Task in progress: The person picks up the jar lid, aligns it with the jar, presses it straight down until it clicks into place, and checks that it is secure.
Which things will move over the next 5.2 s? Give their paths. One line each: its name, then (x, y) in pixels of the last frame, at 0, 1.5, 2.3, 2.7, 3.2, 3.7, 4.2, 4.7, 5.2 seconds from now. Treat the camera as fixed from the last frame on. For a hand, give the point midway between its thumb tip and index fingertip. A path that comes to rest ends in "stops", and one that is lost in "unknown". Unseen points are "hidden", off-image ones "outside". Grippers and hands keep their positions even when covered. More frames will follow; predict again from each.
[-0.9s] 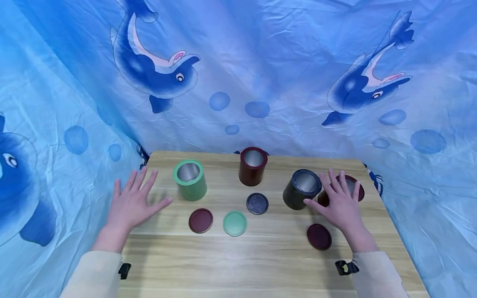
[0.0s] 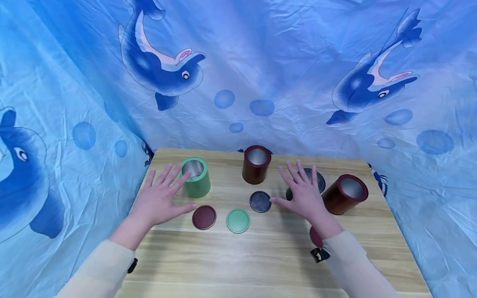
left hand: (187, 189) (224, 219) (227, 221) (228, 221) (228, 220) (228, 221) (229, 221) (228, 222) (224, 221)
right hand: (273, 185) (245, 212) (243, 220) stops

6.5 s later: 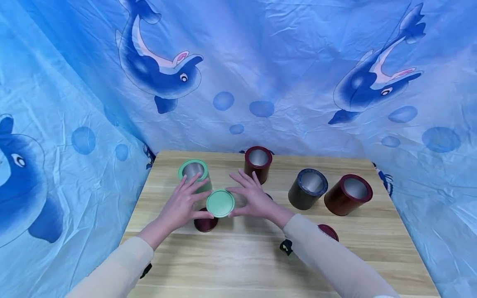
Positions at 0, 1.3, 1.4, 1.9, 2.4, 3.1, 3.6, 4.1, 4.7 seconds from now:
green round lid: (220, 204) (200, 181) (199, 181) (195, 176) (194, 174) stops
left hand: (207, 206) (186, 184) (185, 183) (181, 178) (179, 175) (178, 173) stops
right hand: (223, 205) (203, 182) (201, 181) (196, 176) (195, 174) stops

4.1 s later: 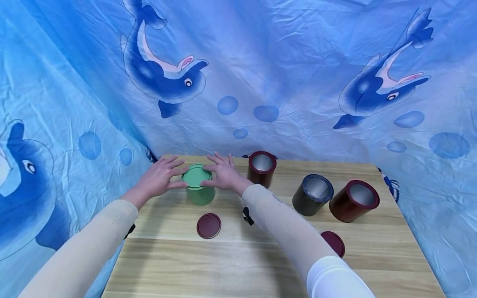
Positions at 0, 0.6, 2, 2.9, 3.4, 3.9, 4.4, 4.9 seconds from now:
left hand: (182, 178) (184, 177) (183, 177) (176, 191) (179, 214) (188, 228) (191, 231) (194, 232)

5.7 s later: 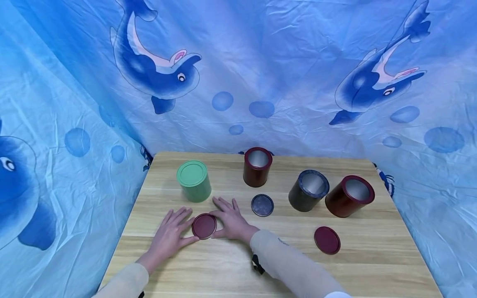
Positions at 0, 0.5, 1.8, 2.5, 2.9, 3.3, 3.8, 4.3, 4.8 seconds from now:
dark red round lid: (204, 226) (204, 227) (216, 208) (237, 187) (245, 177) (250, 172) (254, 167) (257, 163) (258, 160)
left hand: (191, 231) (190, 233) (200, 211) (221, 188) (229, 178) (236, 172) (240, 167) (243, 163) (245, 159)
right hand: (205, 227) (205, 229) (219, 210) (240, 189) (246, 180) (252, 175) (256, 170) (258, 165) (259, 161)

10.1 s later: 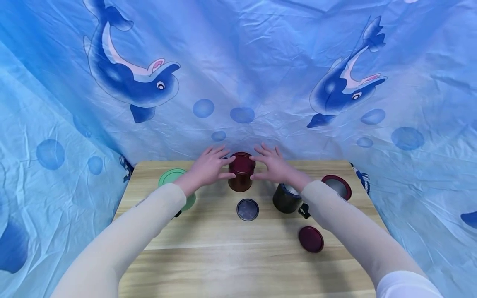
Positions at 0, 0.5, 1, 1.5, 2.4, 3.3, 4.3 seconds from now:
black patterned round lid: (247, 209) (247, 209) (247, 209) (247, 209) (247, 209) (247, 208) (241, 218)
left hand: (230, 167) (228, 179) (228, 194) (228, 204) (235, 209) (238, 210) (231, 218)
right hand: (246, 168) (248, 181) (247, 199) (244, 207) stops

